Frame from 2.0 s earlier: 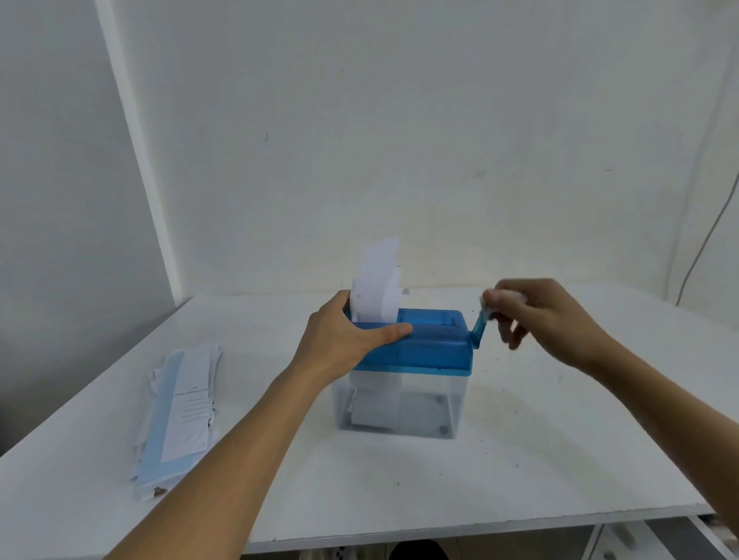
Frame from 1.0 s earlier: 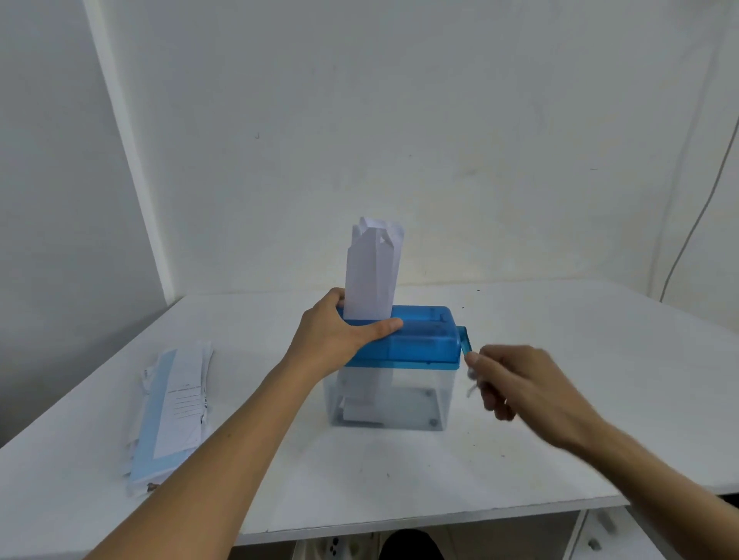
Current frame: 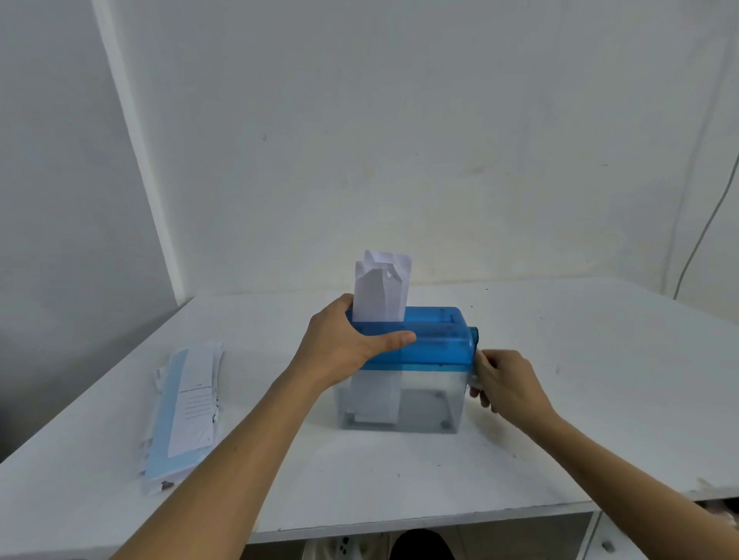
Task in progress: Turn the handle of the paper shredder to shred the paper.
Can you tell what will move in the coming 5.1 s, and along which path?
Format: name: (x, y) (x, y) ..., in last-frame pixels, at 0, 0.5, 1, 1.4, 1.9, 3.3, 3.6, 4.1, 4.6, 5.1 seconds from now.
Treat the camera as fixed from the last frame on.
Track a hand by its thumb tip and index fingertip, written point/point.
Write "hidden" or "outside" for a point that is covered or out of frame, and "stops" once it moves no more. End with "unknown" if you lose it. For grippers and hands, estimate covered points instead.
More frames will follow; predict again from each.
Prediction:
blue shredder crank handle with white knob: (475, 356) (483, 345) (474, 308) (474, 344) (482, 351) (467, 314) (472, 330) (485, 324) (467, 316) (474, 336)
stack of creased white paper strips: (381, 289) (382, 294) (382, 300) (383, 307) (384, 311) hidden hidden hidden hidden hidden
right hand: (471, 349)/(466, 378) (481, 358)/(503, 380) (469, 264)/(476, 275) (470, 341)/(458, 356) (481, 377)/(490, 389) (459, 279)/(460, 296) (461, 318)/(457, 335) (494, 308)/(496, 337) (453, 288)/(466, 298) (457, 311)/(460, 333)

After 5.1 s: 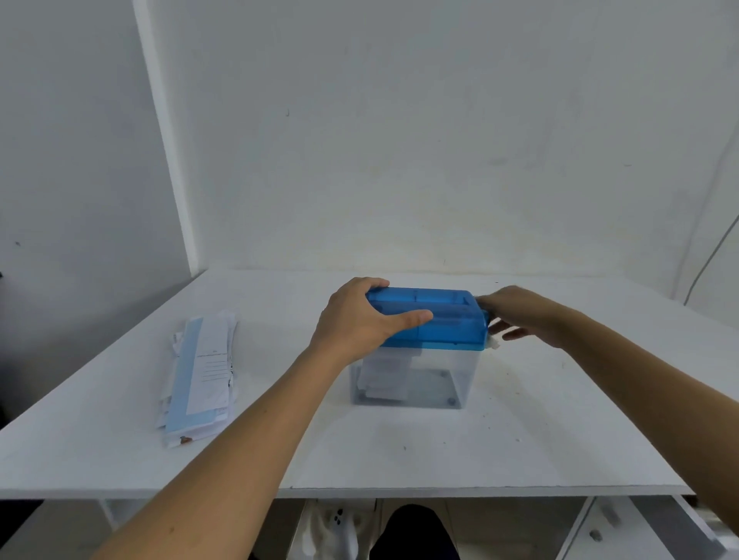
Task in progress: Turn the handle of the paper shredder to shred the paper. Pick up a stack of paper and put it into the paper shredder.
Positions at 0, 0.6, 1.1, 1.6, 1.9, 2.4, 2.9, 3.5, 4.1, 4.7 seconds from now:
stack of light blue and lined white paper strips: (203, 372) (203, 372) (203, 372) (208, 364) (211, 364) (217, 369) (216, 374) (219, 375) (221, 376) (215, 379)
left hand: (427, 310)/(387, 281) (230, 340)/(226, 326) (178, 377)/(175, 368) (205, 379)/(181, 364) (198, 379)/(181, 366) (202, 380)/(182, 382) (201, 380)/(185, 375) (194, 374)/(182, 369) (199, 372)/(200, 386) (197, 374)/(202, 381)
right hand: (471, 299)/(472, 320) (334, 282)/(328, 278) (198, 375)/(244, 362) (233, 368)/(251, 347) (243, 358)/(255, 342) (240, 367)/(248, 346) (228, 378)/(241, 347) (226, 363)/(239, 332) (242, 369)/(248, 337) (227, 374)/(241, 343)

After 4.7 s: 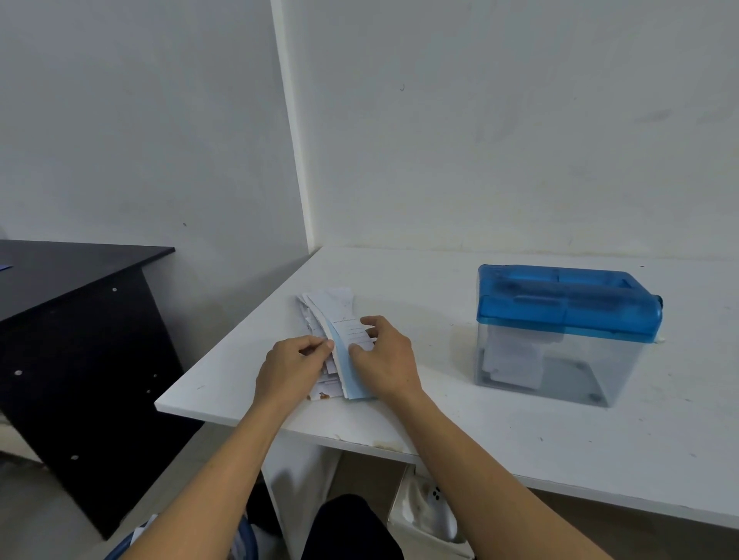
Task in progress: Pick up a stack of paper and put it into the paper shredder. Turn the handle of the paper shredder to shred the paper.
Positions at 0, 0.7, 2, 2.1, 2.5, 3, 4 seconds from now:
stack of light blue and lined white paper strips: (349, 345) (355, 332) (488, 213) (507, 208) (531, 205) (545, 203) (525, 247)
stack of white printed paper with blue edge: hidden (333, 347) (391, 301) stops
left hand: (329, 340)/(331, 346) (333, 339)/(326, 357) (479, 171)/(504, 174) (499, 170)/(526, 174) (518, 162)/(535, 165) (560, 186)/(570, 170) (509, 257)/(514, 247)
right hand: (354, 342)/(364, 315) (351, 340)/(363, 313) (488, 228)/(479, 230) (500, 227)/(496, 223) (569, 229)/(545, 224) (607, 194)/(556, 191) (536, 256)/(543, 274)

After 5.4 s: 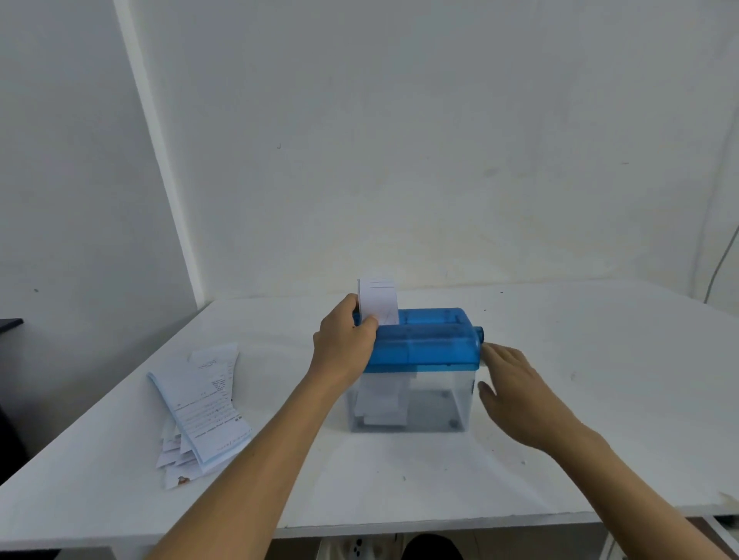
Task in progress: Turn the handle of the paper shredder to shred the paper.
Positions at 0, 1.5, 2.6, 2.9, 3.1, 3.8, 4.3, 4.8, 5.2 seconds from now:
blue shredder crank handle with white knob: (480, 343) (483, 321) (494, 352) (495, 323) (486, 310) (489, 363) (500, 340) (483, 313) (489, 353)
stack of light blue and lined white paper strips: (379, 301) (383, 312) (379, 311) (381, 309) (381, 308) (384, 270) (385, 320) (390, 303) (391, 276)
left hand: (369, 317)/(374, 313) (415, 322)/(381, 301) (420, 340)/(384, 303) (425, 339)/(384, 303) (424, 338)/(384, 303) (430, 340)/(385, 308) (425, 343)/(386, 315) stops
right hand: (481, 381)/(465, 346) (458, 279)/(486, 296) (504, 343)/(503, 373) (505, 290)/(506, 302) (492, 263)/(488, 280) (490, 355)/(487, 391) (505, 330)/(514, 359) (477, 268)/(479, 286) (480, 347)/(475, 373)

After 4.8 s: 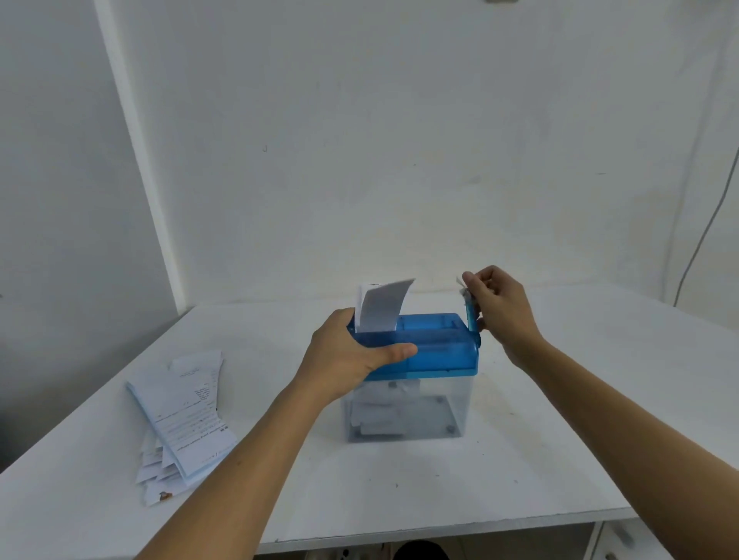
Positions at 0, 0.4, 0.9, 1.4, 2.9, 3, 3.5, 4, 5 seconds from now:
blue shredder crank handle with white knob: (471, 315) (477, 355) (486, 354) (482, 322) (490, 338) (488, 330) (477, 320) (480, 359) (485, 324)
stack of light blue and lined white paper strips: (380, 306) (380, 280) (380, 281) (381, 284) (382, 305) (382, 307) (380, 310) (381, 317) (380, 329)
right hand: (465, 271)/(467, 289) (468, 349)/(463, 375) (489, 357)/(495, 389) (475, 274)/(481, 292) (491, 310)/(508, 357) (491, 295)/(489, 326) (479, 271)/(475, 288) (476, 354)/(472, 387) (498, 270)/(496, 292)

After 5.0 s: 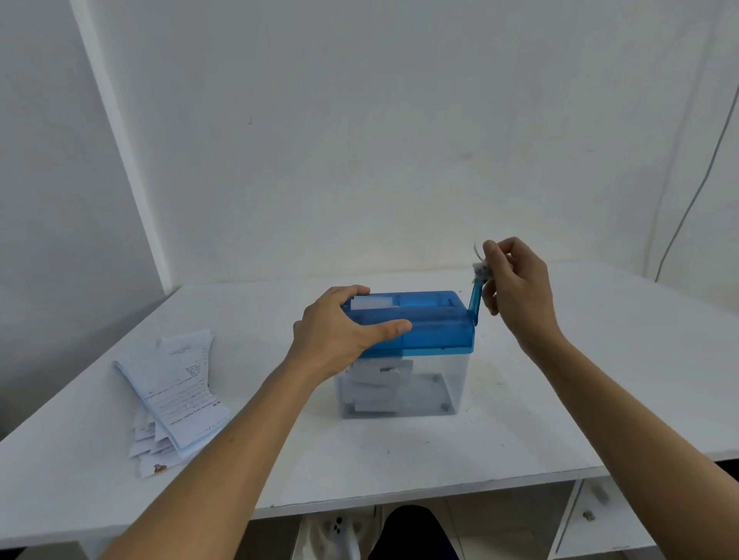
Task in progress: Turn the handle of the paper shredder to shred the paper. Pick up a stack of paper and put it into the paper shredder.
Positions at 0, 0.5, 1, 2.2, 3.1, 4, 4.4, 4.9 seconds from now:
blue shredder crank handle with white knob: (476, 296) (472, 312) (480, 342) (474, 326) stops
stack of white printed paper with blue edge: (174, 398) (174, 398) (174, 398) (174, 398) (174, 398) (171, 404) (177, 403) (203, 386)
left hand: (415, 322)/(373, 291) (409, 322)/(372, 289) (410, 321)/(371, 289) (409, 319)/(369, 290) (162, 358)/(160, 339) (150, 413)/(143, 407) (144, 414)/(139, 405) (143, 395)/(140, 390)
right hand: (489, 243)/(486, 265) (458, 298)/(464, 326) (488, 331)/(481, 373) (462, 332)/(457, 346) (263, 318)/(274, 326) (202, 401)/(213, 380) (211, 393)/(210, 377) (225, 370)/(214, 370)

